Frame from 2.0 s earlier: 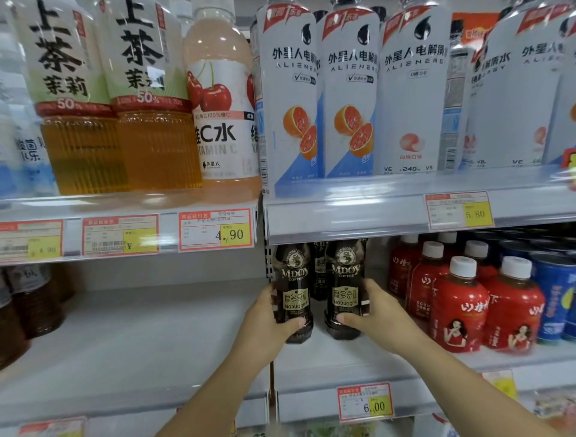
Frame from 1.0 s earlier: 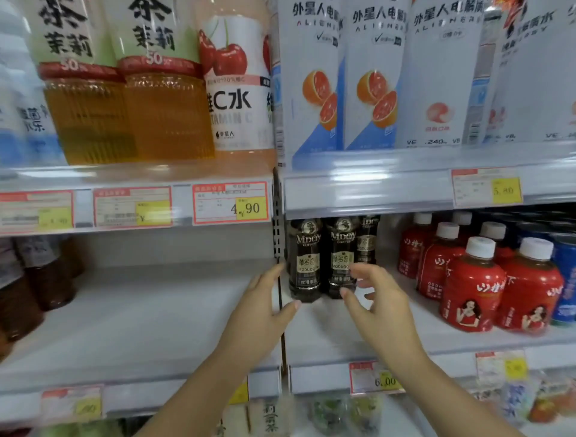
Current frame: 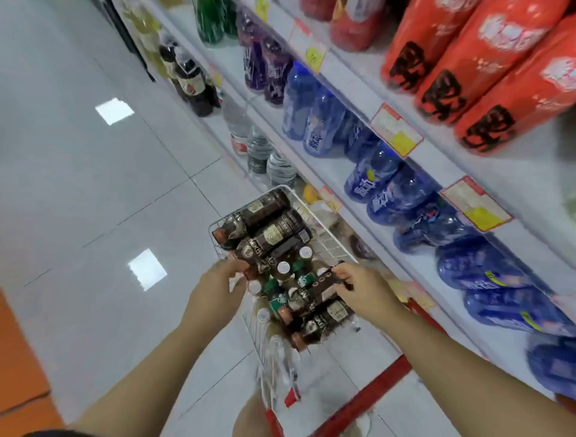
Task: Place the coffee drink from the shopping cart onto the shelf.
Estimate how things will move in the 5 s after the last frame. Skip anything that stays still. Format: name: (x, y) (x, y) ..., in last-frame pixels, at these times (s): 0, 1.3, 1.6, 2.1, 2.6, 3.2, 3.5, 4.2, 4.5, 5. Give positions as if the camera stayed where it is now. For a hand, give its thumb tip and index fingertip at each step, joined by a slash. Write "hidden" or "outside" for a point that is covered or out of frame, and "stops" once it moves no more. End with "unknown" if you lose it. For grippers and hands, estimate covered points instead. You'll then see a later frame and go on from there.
dark coffee bottle with brown cap: (252, 216) (255, 220) (263, 225) (274, 246) hidden hidden hidden hidden hidden hidden
dark coffee bottle with brown cap: (268, 237) (260, 257) (271, 268) (339, 259) hidden hidden hidden hidden hidden hidden
left hand: (244, 274)/(249, 262) (249, 272)/(249, 254) (252, 275)/(250, 259) (293, 260)/(293, 230) unknown
right hand: (333, 284)/(329, 269) (265, 258)/(259, 232) (276, 280)/(269, 247) (326, 289)/(341, 247) unknown

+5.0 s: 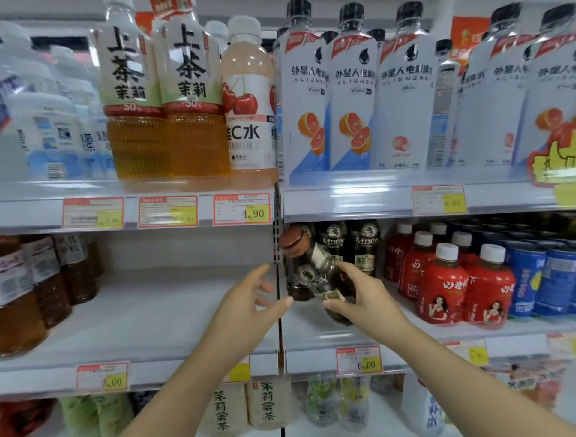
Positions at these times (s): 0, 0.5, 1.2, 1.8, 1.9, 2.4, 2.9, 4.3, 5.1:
dark coffee bottle with brown cap: (320, 275) (298, 270) (305, 271) stops
dark coffee bottle with brown cap: outside outside outside outside outside outside outside outside (336, 396)
dark coffee bottle with brown cap: outside outside outside outside outside outside outside outside (248, 381)
left hand: (293, 292)/(276, 256) (299, 302)/(283, 263) (295, 302)/(281, 268) outside outside outside outside outside (261, 364)/(241, 336)
right hand: (322, 296)/(327, 255) (297, 290)/(308, 257) (315, 295)/(318, 274) outside outside outside outside outside (325, 402)/(331, 388)

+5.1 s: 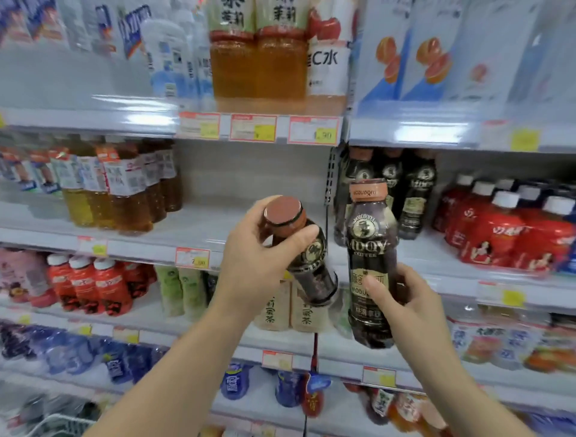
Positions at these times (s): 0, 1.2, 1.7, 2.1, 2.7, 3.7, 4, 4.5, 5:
dark coffee bottle with brown cap: (353, 185) (353, 185) (353, 185) (353, 185) (349, 197) (350, 202) (344, 196) stops
dark coffee bottle with brown cap: (371, 263) (382, 202) stops
dark coffee bottle with brown cap: (303, 252) (323, 244) (374, 238) (453, 228) (425, 209) (419, 211) (413, 202) stops
left hand: (318, 232)/(305, 210) (345, 206)/(336, 190) (402, 190)/(389, 172) (391, 208)/(383, 180) (355, 217)/(332, 180) (356, 220)/(345, 190) (298, 254)/(304, 231) (64, 436)/(77, 419) outside
right hand: (360, 277)/(365, 272) (376, 213)/(384, 201) (350, 280)/(380, 223) (425, 256)/(448, 227) (412, 229)/(423, 203) (412, 229)/(437, 199) (331, 264)/(324, 260) (136, 395)/(133, 397) outside

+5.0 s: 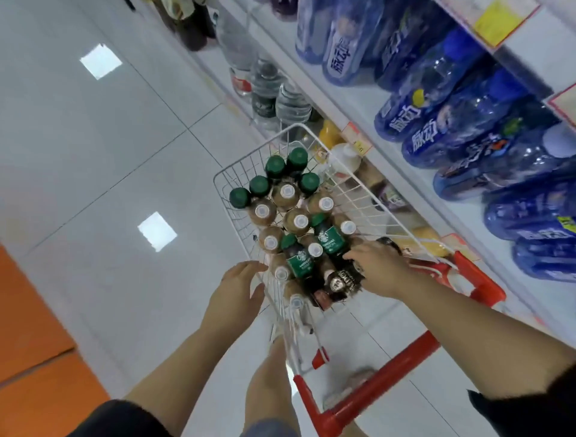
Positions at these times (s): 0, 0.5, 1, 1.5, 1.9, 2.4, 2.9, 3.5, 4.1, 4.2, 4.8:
dark coffee bottle with brown cap: (345, 279) (337, 259) (279, 252) (270, 258) (376, 290) hidden hidden hidden hidden hidden hidden
green-label Starbucks Americano bottle: (331, 240) (331, 240) (331, 240) (332, 241) (423, 253) hidden hidden hidden hidden hidden hidden
left hand: (261, 280)/(268, 262) (278, 270)/(283, 251) (294, 249)/(276, 231) (286, 252)/(265, 235) (402, 278)/(359, 228) unknown
right hand: (362, 273)/(341, 250) (351, 271)/(346, 239) (310, 262)/(310, 241) (332, 254)/(345, 232) (413, 266)/(443, 221) unknown

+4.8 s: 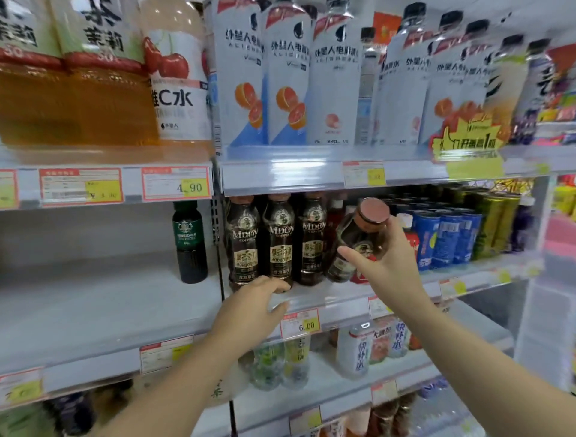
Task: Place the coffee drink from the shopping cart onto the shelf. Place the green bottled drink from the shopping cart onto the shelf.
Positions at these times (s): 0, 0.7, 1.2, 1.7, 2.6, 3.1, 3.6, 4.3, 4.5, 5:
dark coffee bottle with brown cap: (356, 241) (343, 238) (346, 243) stops
left hand: (289, 298)/(291, 280) (287, 309)/(291, 289) outside outside outside outside outside outside outside outside
right hand: (337, 247)/(360, 214) (340, 248)/(362, 212) outside outside outside outside outside outside outside outside

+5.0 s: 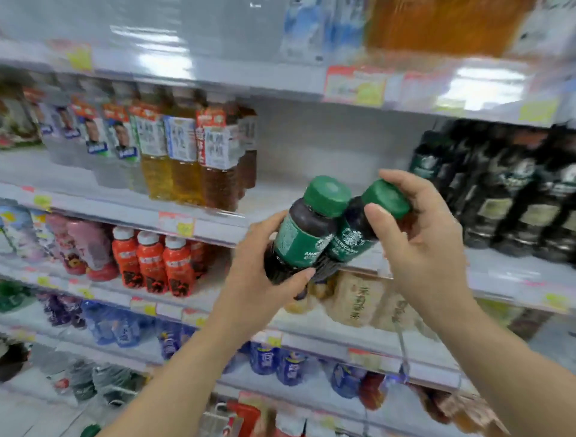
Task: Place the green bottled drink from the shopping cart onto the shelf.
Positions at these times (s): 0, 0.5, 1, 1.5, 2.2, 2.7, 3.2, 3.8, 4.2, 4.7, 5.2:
green-label Starbucks Americano bottle: (304, 236) (445, 190) (401, 181) (391, 176) (402, 170) (398, 180) hidden hidden hidden hidden hidden
green-label Starbucks Americano bottle: (357, 230) (514, 199) (452, 194) (438, 191) (432, 184) (432, 189) hidden hidden hidden hidden hidden
green-label Starbucks Americano bottle: (128, 419) (128, 419) (128, 419) (128, 419) (128, 419) (128, 419) (128, 419) (138, 428) (140, 419) outside outside
left hand: (316, 271)/(296, 213) (413, 217)/(429, 169) (401, 200)/(387, 165) (394, 190)/(384, 162) (398, 188)/(392, 159) (274, 319)/(280, 303) outside outside outside outside/(52, 426) outside
right hand: (366, 204)/(383, 173) (515, 185)/(531, 151) (455, 151)/(468, 128) (415, 200)/(440, 175) (416, 201)/(451, 177) (313, 328)/(303, 323) outside outside/(123, 422) (116, 426)/(121, 410) (42, 409)/(48, 404) (95, 436)/(103, 414)

